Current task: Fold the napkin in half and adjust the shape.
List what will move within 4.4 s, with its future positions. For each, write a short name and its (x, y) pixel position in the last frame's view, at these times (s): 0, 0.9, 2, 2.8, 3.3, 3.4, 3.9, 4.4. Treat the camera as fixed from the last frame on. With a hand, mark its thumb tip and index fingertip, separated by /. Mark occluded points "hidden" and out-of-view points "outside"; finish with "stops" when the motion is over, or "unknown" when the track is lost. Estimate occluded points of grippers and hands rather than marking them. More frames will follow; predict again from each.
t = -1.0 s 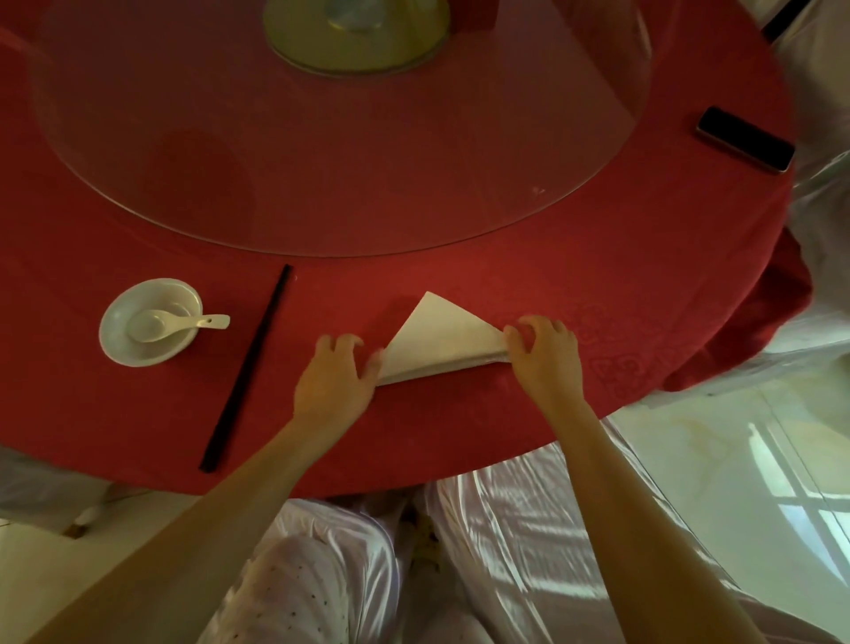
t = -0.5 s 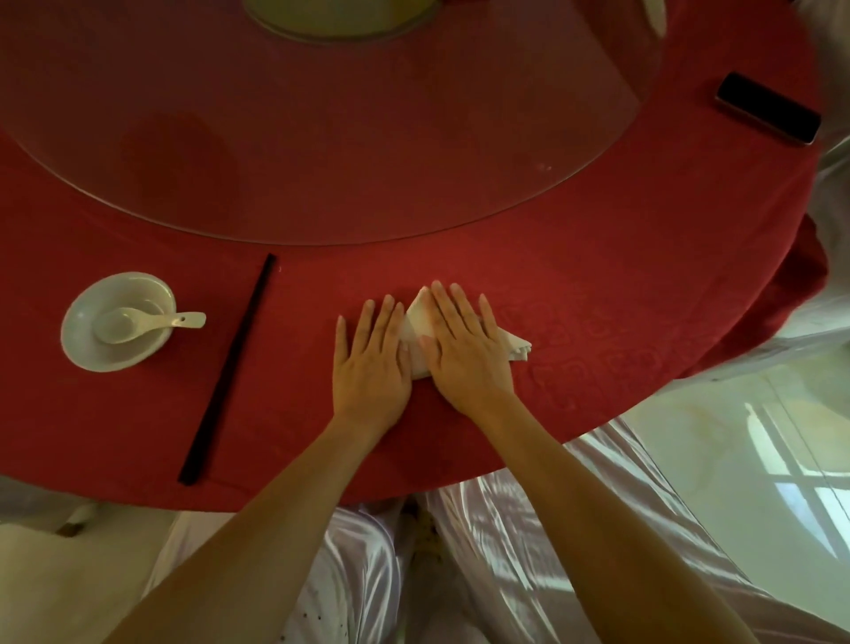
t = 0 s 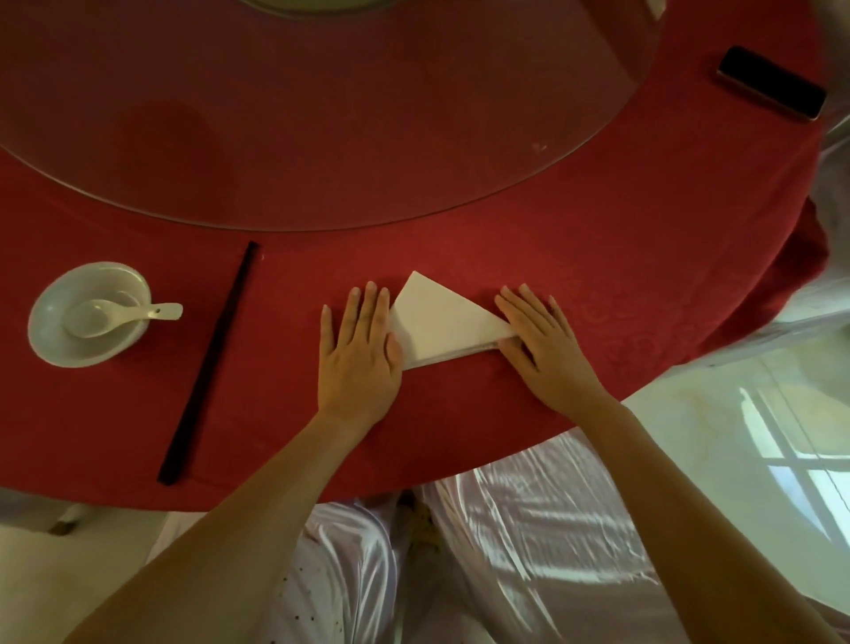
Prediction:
white cloth napkin: (433, 325) (432, 316) (440, 314) (416, 326) (427, 320) (429, 319) (439, 320) (432, 299)
left hand: (390, 335)/(377, 290) (392, 334)/(378, 291) (409, 333)/(392, 284) (398, 357)/(371, 318) (398, 357)/(372, 315) (399, 357)/(373, 316) (400, 358)/(377, 318) (370, 284)/(378, 296)
right hand: (499, 339)/(498, 297) (519, 328)/(514, 316) (515, 321)/(513, 317) (428, 317)/(416, 274) (474, 308)/(478, 266) (468, 299)/(465, 260) (403, 277)/(398, 279) (426, 240)/(420, 248)

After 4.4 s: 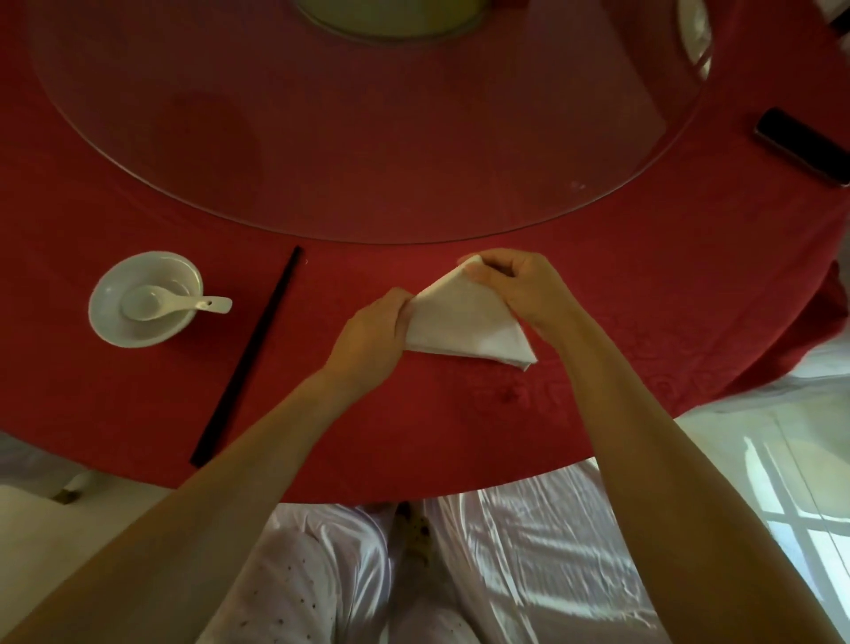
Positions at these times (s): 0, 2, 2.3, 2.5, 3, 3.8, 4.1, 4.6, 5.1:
white cloth napkin: (465, 321) (298, 340) (289, 342) (285, 346) (302, 342) (308, 341) (310, 337) (313, 340) (308, 333)
right hand: (466, 266)/(459, 273) (261, 412)/(290, 418) (290, 386)/(303, 391) (342, 323)/(328, 292) (343, 306)/(323, 301) (355, 299)/(333, 291) (380, 293)/(355, 275) (312, 270)/(316, 282) (304, 256)/(309, 265)

